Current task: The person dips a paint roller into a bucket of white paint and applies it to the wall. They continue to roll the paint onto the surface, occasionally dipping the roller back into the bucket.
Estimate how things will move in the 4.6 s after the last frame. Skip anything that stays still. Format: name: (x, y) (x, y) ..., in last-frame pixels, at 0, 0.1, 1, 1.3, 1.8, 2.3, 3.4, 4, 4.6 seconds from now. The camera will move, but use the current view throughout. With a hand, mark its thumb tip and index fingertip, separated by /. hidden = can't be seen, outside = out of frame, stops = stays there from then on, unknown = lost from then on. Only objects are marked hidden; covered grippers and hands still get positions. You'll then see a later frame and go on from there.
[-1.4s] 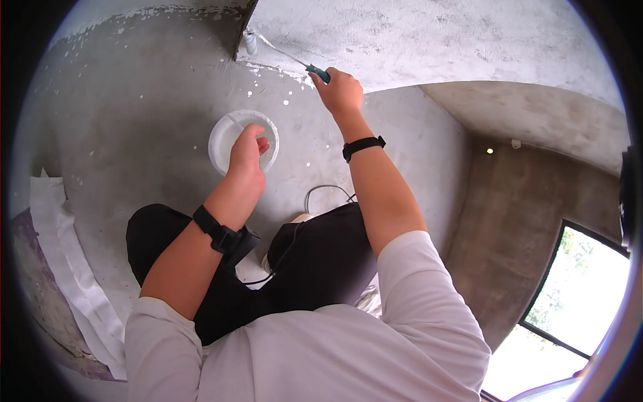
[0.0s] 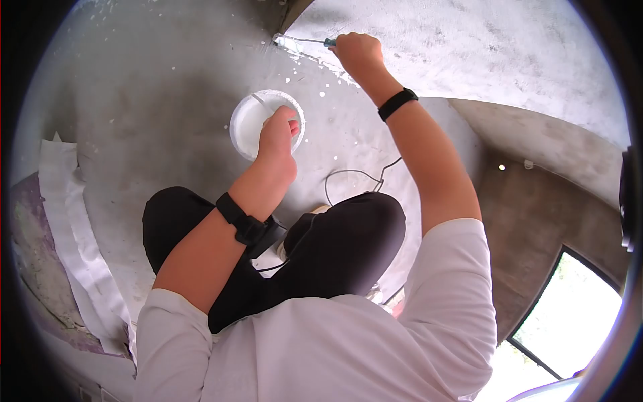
small paint roller with teal handle: (309, 40) (317, 41) (482, 87) (508, 113) (499, 120) (473, 109) (388, 115) (381, 113) (466, 129)
white paint bucket: (266, 126) (269, 125) (291, 125) (304, 128) (301, 129) (308, 135) (313, 138) (311, 136) (309, 135)
left hand: (291, 110)/(288, 112) (293, 111)/(290, 112) (312, 111)/(307, 115) (312, 113)/(307, 118) (310, 115)/(303, 118) (307, 119)/(301, 123) (312, 125)/(307, 128) unknown
right hand: (334, 50)/(345, 52) (345, 53)/(359, 56) (510, 123)/(519, 133) (525, 153)/(522, 160) (482, 141)/(465, 144) (460, 122)/(442, 126) (384, 132)/(375, 148) (381, 126)/(375, 142) (451, 148)/(434, 157)

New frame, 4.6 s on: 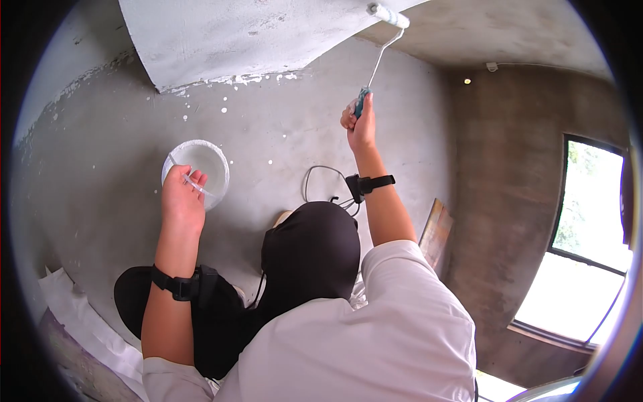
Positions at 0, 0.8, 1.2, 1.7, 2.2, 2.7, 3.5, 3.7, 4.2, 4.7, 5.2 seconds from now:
small paint roller with teal handle: (378, 62) (388, 40) (341, 67) (307, 91) (295, 97) (303, 94) (350, 71) (337, 75) (318, 88) (303, 97) (288, 99)
right hand: (372, 93)/(357, 113) (380, 64)/(359, 81) (338, 91)/(325, 111) (313, 112)/(309, 133) (303, 109)/(302, 128) (312, 108)/(312, 129) (347, 96)/(333, 114) (336, 99)/(324, 119) (323, 109)/(317, 129) (311, 108)/(311, 127) (299, 115)/(300, 135)

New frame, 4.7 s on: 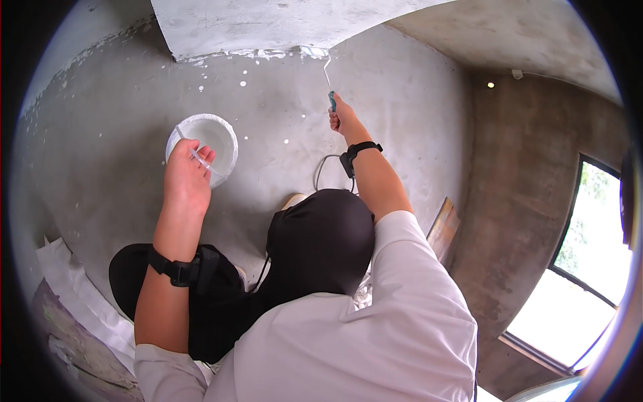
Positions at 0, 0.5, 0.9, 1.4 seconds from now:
small paint roller with teal handle: (328, 78) (313, 78) (298, 78) (296, 75)
right hand: (335, 91)/(333, 110) (322, 96)/(321, 117) (307, 89)/(305, 109) (305, 85)/(303, 102)

